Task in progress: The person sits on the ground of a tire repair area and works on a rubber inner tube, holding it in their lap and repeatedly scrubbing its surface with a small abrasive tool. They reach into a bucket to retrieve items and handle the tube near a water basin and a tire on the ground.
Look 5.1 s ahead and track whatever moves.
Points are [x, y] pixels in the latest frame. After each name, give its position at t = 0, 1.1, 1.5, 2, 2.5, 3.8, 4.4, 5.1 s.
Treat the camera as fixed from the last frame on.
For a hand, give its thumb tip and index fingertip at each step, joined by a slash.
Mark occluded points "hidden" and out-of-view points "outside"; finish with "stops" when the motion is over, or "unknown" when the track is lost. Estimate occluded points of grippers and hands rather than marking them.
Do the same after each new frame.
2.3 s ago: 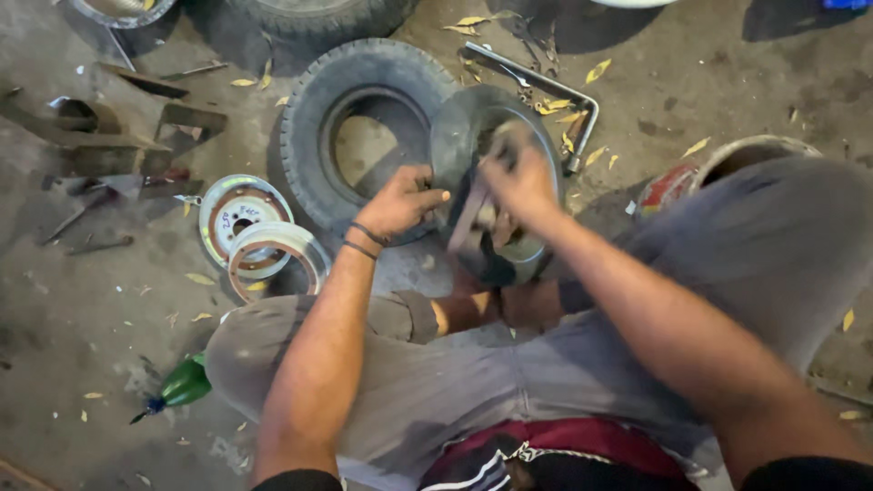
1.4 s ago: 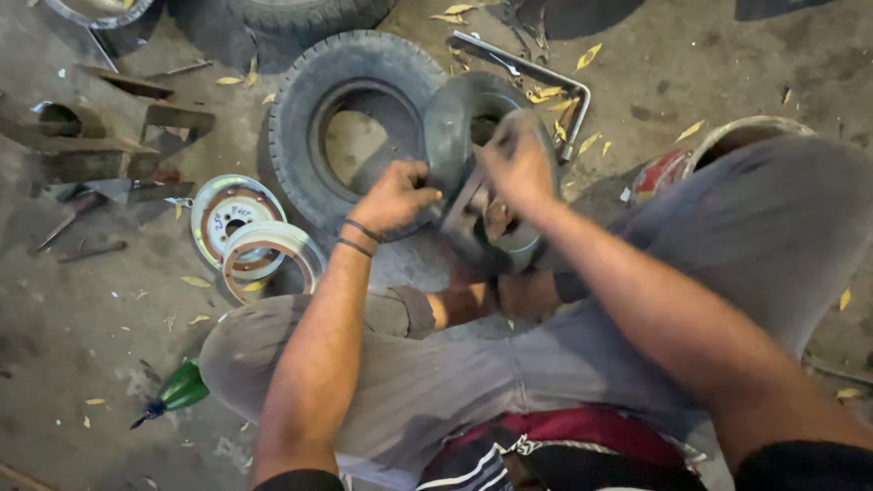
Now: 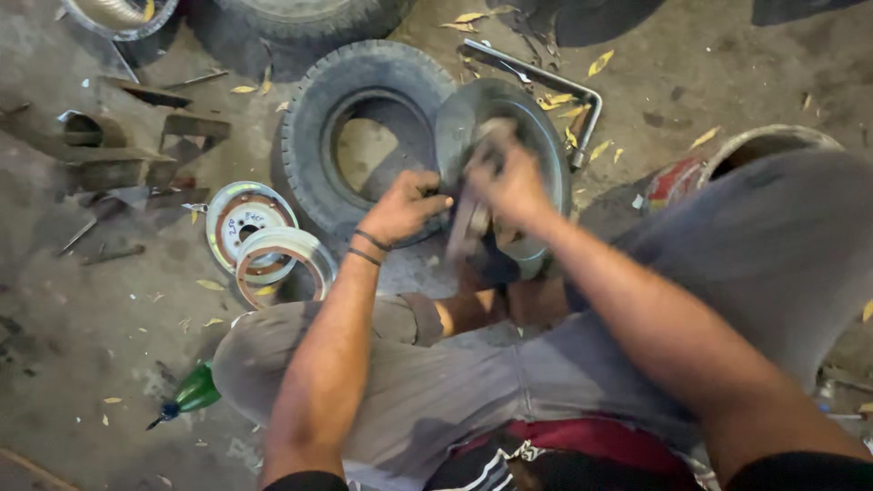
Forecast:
flat abrasive file: [472, 196] [490, 172] [469, 200] [498, 169] [490, 174] [500, 169] [501, 167] [510, 163]
right hand: [473, 169]/[484, 144] [491, 143]/[505, 128] [481, 162]/[485, 139] [492, 143]/[506, 114] [491, 154]/[505, 123] [491, 151]/[506, 125] [494, 144]/[506, 116] [503, 137]/[517, 111]

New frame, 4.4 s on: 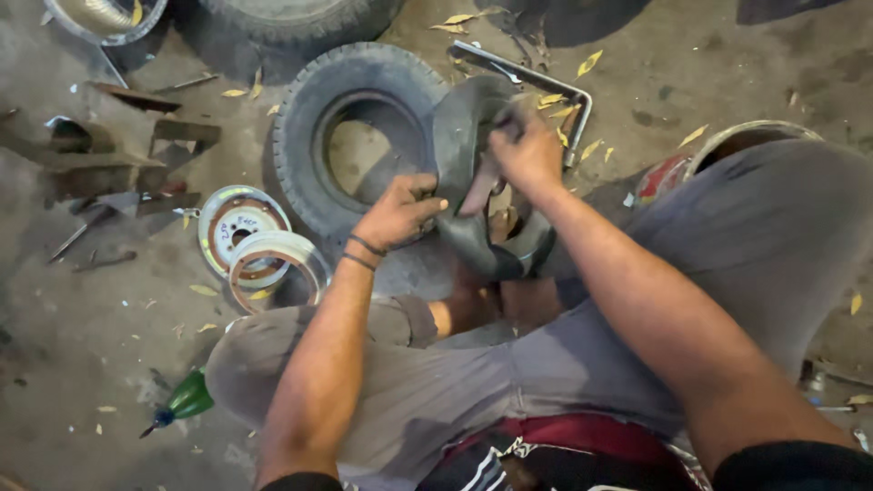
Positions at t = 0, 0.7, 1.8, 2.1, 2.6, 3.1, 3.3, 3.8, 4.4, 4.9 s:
flat abrasive file: [491, 166] [501, 163] [465, 199] [460, 201] [478, 182] [489, 165] [451, 218] [493, 164] [494, 160] [465, 194]
left hand: [443, 203]/[431, 209] [446, 202]/[436, 208] [443, 207]/[443, 200] [441, 205]/[432, 203] [437, 205]/[431, 204] [443, 200]/[423, 202] [438, 195]/[430, 194] [443, 196]/[427, 198] [445, 197]/[426, 198] [443, 202]/[441, 192]
right hand: [484, 144]/[495, 116] [492, 137]/[506, 110] [473, 158]/[479, 137] [467, 167]/[470, 149] [477, 149]/[491, 123] [478, 149]/[489, 118] [456, 169]/[459, 147] [479, 144]/[495, 116] [483, 141]/[498, 117] [464, 162]/[469, 142]

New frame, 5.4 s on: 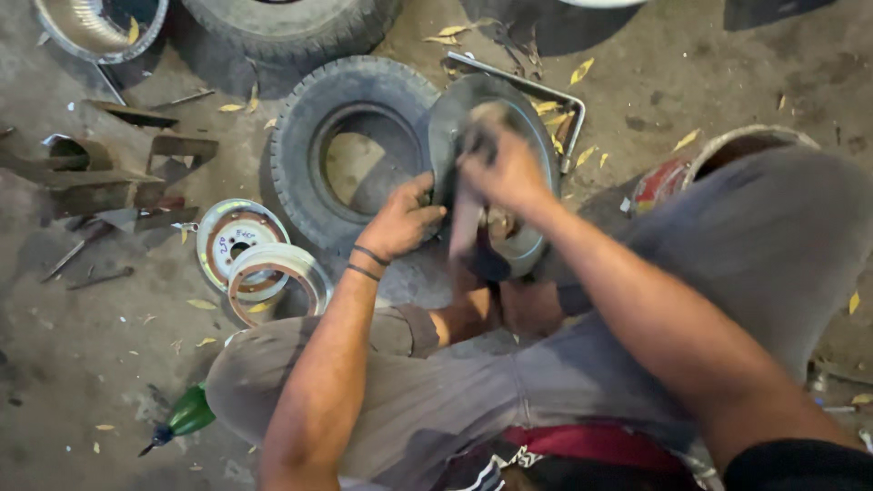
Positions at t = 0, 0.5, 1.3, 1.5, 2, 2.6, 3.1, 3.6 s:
black rubber inner tube: [494, 175] [491, 179] [470, 172] [472, 171] [460, 166] [440, 153] stops
flat abrasive file: [472, 188] [486, 170] [503, 140] [512, 162] [569, 162] [635, 161] stops
left hand: [440, 215]/[444, 205] [442, 216]/[435, 207] [410, 199]/[408, 191] [405, 194]/[394, 178] [390, 176]/[371, 149] [350, 210]/[336, 194] [356, 212]/[350, 197] [360, 202]/[353, 191]
right hand: [468, 159]/[476, 123] [477, 153]/[488, 131] [511, 112]/[530, 90] [500, 131]/[512, 108] [491, 135]/[513, 108] [770, 221]/[788, 213] [690, 224]/[689, 218] [670, 208]/[662, 186]

